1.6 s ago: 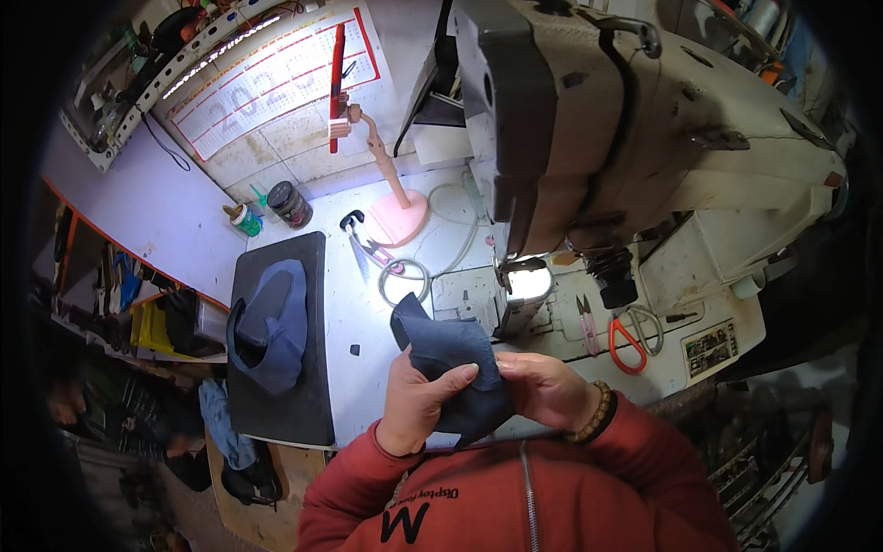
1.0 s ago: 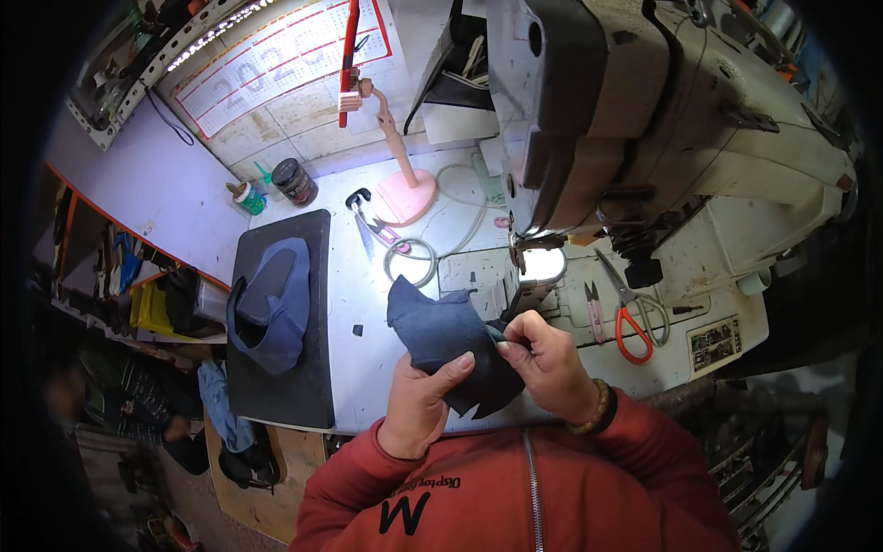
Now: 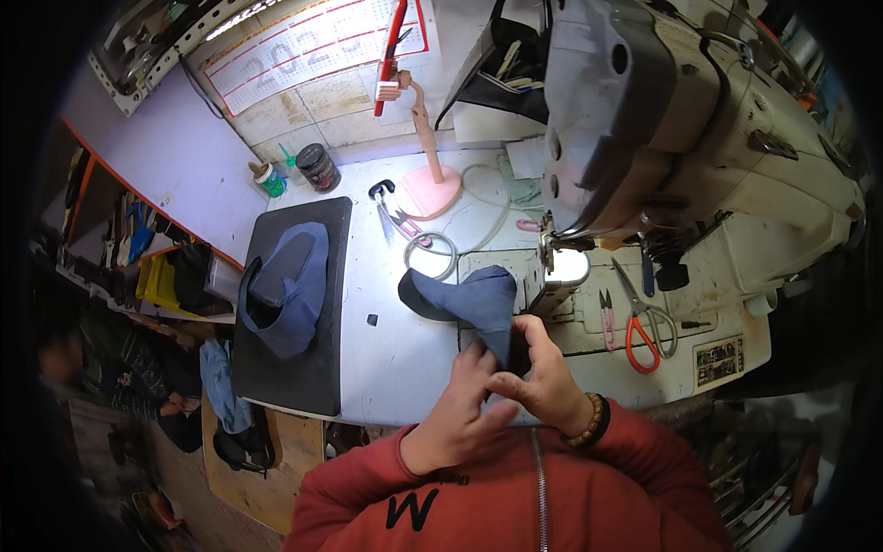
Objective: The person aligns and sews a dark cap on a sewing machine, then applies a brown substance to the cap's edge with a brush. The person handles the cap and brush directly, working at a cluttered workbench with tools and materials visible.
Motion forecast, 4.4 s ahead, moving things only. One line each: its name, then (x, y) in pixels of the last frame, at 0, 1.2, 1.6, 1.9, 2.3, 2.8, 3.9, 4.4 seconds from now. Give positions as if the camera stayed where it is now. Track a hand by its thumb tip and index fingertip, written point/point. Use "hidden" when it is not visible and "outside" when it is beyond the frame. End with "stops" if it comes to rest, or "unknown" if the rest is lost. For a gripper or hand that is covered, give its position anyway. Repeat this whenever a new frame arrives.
dark blue fabric shoe upper: (469, 304) (430, 356) (433, 344) (453, 350) (458, 350) (459, 357) (442, 373) (461, 397)
left hand: (517, 402)/(515, 348) (472, 376)/(471, 374) (480, 357)/(481, 356) (472, 367)/(472, 354) (466, 371)/(466, 361) (466, 384)/(479, 367) (471, 424)/(470, 419) (466, 425)/(461, 433)
right hand: (491, 373)/(504, 327) (504, 353)/(482, 326) (501, 367)/(488, 361) (504, 367)/(488, 360) (503, 368)/(491, 358) (500, 370)/(501, 359) (496, 413)/(473, 402) (485, 434)/(489, 428)

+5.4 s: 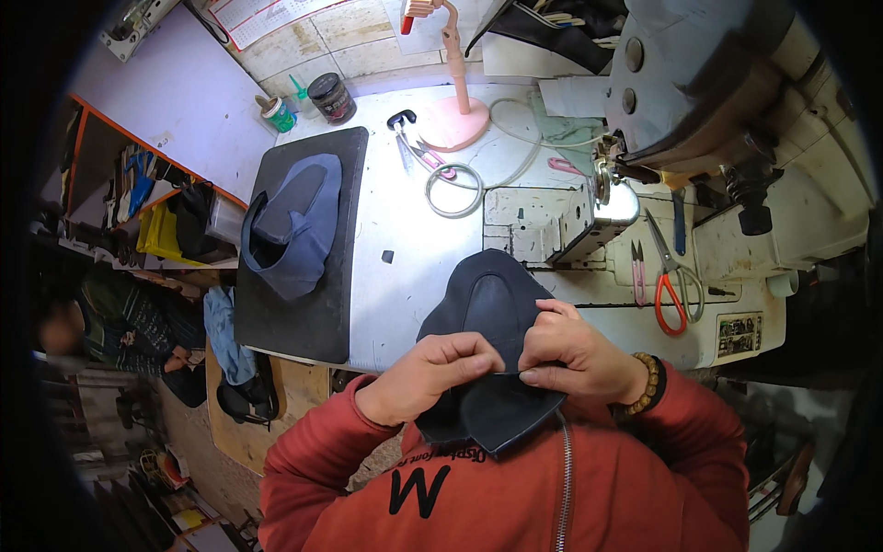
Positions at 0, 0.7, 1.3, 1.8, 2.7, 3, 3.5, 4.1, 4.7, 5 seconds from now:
dark blue fabric shoe upper: (493, 345) (477, 311) (488, 308) (546, 288) (560, 257) (558, 255) (560, 253) (552, 251) (571, 268) (565, 263)
left hand: (490, 364)/(500, 369) (502, 318)/(512, 305) (429, 259)/(475, 253) (521, 264)/(528, 236) (538, 214)/(552, 197) (533, 204)/(546, 188) (541, 195)/(547, 180) (560, 294)/(479, 181) (569, 244)/(546, 205) (574, 224)/(563, 206)
right hand: (525, 381)/(529, 378) (498, 339)/(505, 294) (533, 332)/(525, 325) (597, 334)/(570, 299) (602, 301)/(586, 262) (599, 302)/(585, 254) (595, 305)/(588, 258) (583, 316)/(585, 284) (598, 327)/(595, 285) (582, 324)/(587, 294)

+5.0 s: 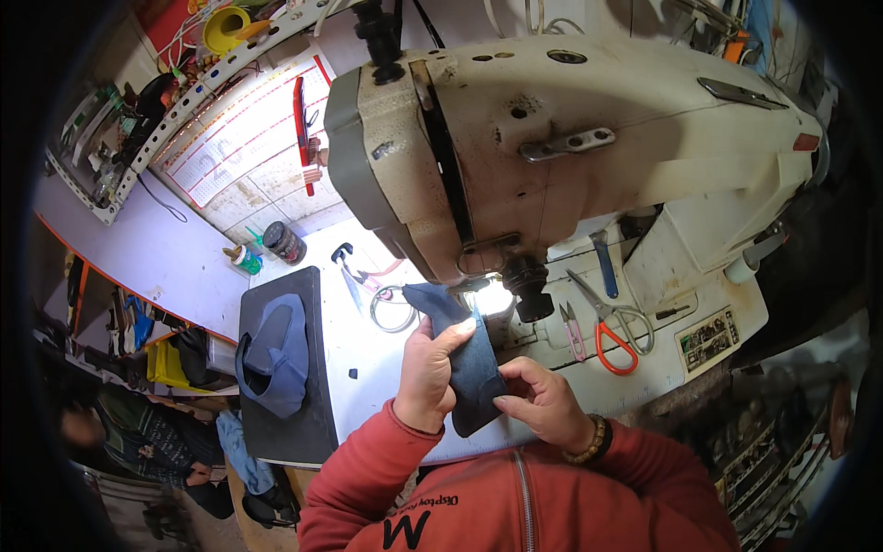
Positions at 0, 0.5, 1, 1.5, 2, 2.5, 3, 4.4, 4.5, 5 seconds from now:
left hand: (465, 324)/(457, 310) (466, 321)/(466, 305) (465, 324)/(468, 305) (473, 323)/(474, 307) (466, 324)/(464, 314) (451, 305)/(449, 299) (426, 317)/(447, 309) (426, 324)/(445, 317) (425, 322)/(443, 314) (465, 339)/(455, 315)
right hand: (496, 401)/(494, 376) (487, 313)/(485, 290) (499, 319)/(500, 308) (482, 375)/(484, 363) (487, 373)/(490, 355) (484, 382)/(480, 371) (480, 370)/(470, 364) (493, 384)/(492, 375) (494, 383)/(493, 373) (495, 370)/(496, 361)

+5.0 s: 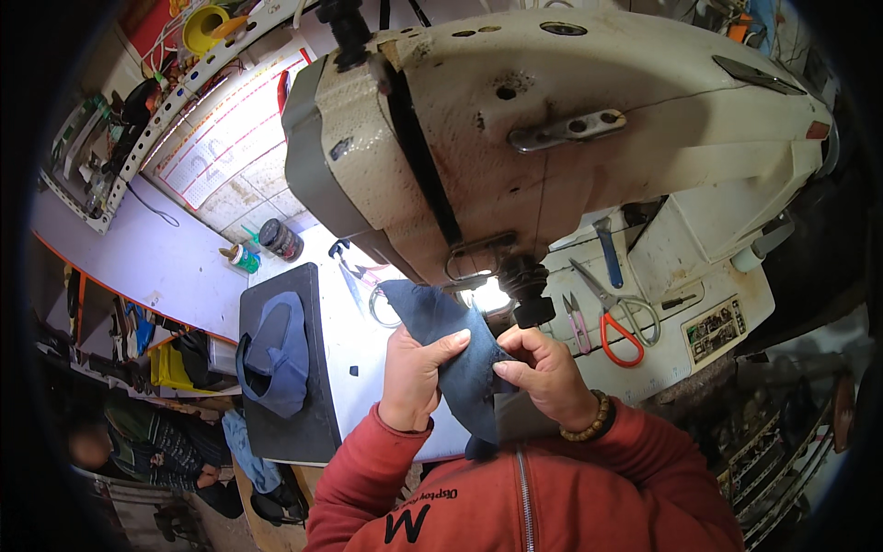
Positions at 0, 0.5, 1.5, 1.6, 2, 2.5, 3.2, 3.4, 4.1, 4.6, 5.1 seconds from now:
dark blue fabric shoe upper: (459, 359) (456, 353) (443, 375) (442, 375) (439, 373) (422, 361) (433, 378) (424, 387) (405, 465) (381, 434) (345, 357)
left hand: (465, 336)/(454, 311) (460, 322)/(447, 297) (432, 348)/(430, 331) (432, 349)/(428, 331) (406, 364)/(337, 347) (450, 388)/(445, 389) (447, 412)/(424, 373) (411, 400)/(443, 398) (399, 454)/(429, 435) (379, 433)/(378, 412) (421, 408)/(398, 377)
right hand: (496, 367)/(497, 358) (488, 357)/(485, 349) (487, 386)/(467, 367) (488, 385)/(467, 368) (485, 380)/(468, 364) (473, 391)/(463, 375) (467, 398)/(456, 379) (443, 438)/(426, 409) (473, 488)/(452, 477) (546, 425)/(533, 426) (670, 365)/(679, 343)

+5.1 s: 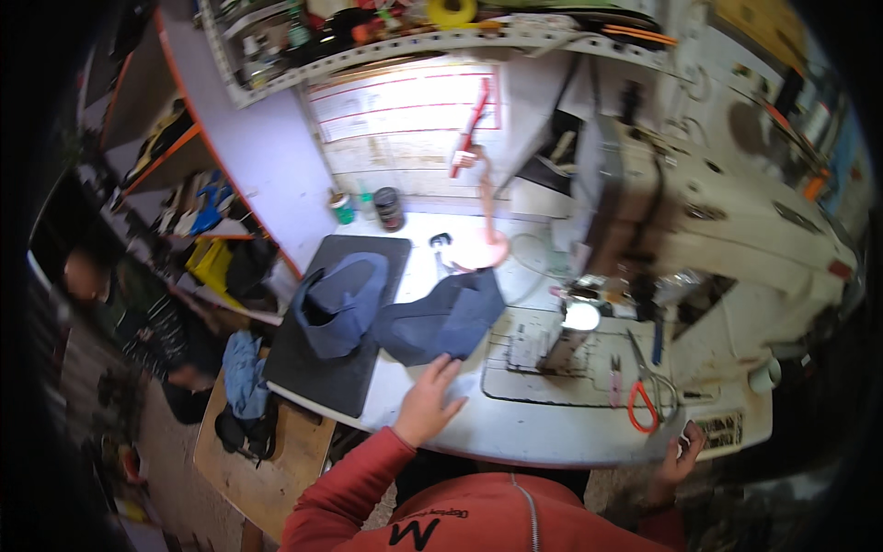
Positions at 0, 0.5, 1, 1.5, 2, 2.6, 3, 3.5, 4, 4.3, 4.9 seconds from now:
dark blue fabric shoe upper: (441, 320) (454, 295) stops
dark blue fabric shoe upper: (341, 304) (341, 304) (340, 303) (397, 313) (394, 311) (380, 320) (399, 290) (383, 296) (349, 294) (292, 252) (357, 264)
left hand: (463, 398)/(459, 363) (316, 349)/(296, 336) (319, 307)/(314, 290) (391, 354)/(376, 323) (381, 311)/(399, 304) (349, 290)/(365, 284) (381, 329)/(411, 309) (363, 304)/(398, 301) (279, 272)/(311, 257) (277, 246)/(290, 247) (361, 311)/(354, 295)
right hand: (675, 442)/(688, 426) (538, 419)/(538, 402) (435, 379)/(430, 354) (419, 344)/(417, 323) (437, 357)/(426, 329) (432, 359)/(421, 337) (428, 336)/(427, 293) (438, 318)/(432, 288) (489, 399)/(489, 365) (691, 466)/(713, 466) (747, 435)/(736, 436)

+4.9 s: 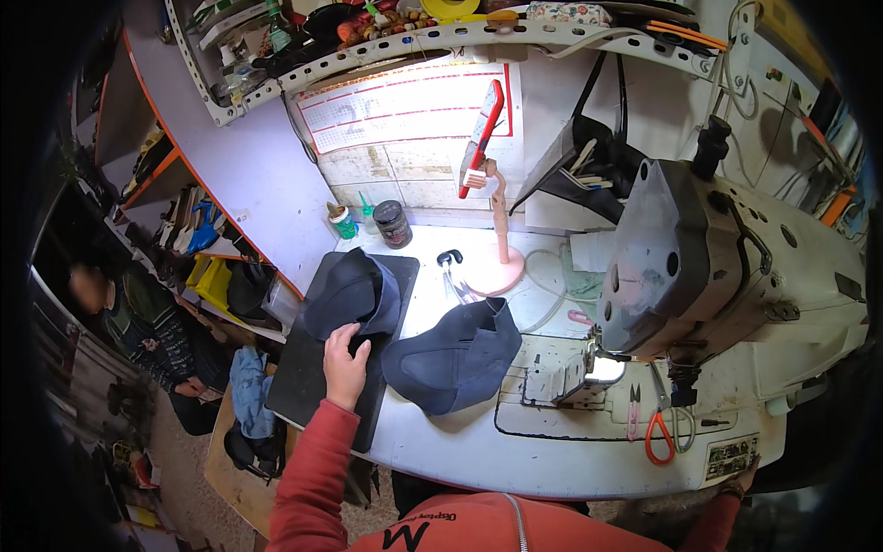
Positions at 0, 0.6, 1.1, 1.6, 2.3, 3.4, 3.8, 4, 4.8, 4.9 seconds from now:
dark blue fabric shoe upper: (453, 357) (453, 357) (453, 357) (453, 357) (453, 357) (453, 357) (453, 357) (439, 343) (339, 283) (346, 294)
dark jar with black lid: (392, 225) (392, 225) (392, 225) (392, 225) (392, 225) (393, 225) (398, 223) (391, 210) (415, 395) (415, 393)
left hand: (365, 343)/(357, 326) outside outside (462, 477)/(479, 463) (426, 460)/(455, 435) (385, 225)/(375, 207) (404, 227)/(398, 196) (390, 221)/(388, 180) (409, 416)/(430, 380) (411, 411)/(430, 378)
right hand: (760, 454)/(749, 453) (758, 459)/(750, 465) (603, 477)/(625, 453) outside/(378, 541) outside outside (467, 415)/(446, 384) (472, 401)/(468, 394) (396, 291)/(406, 267) (433, 273)/(445, 262)

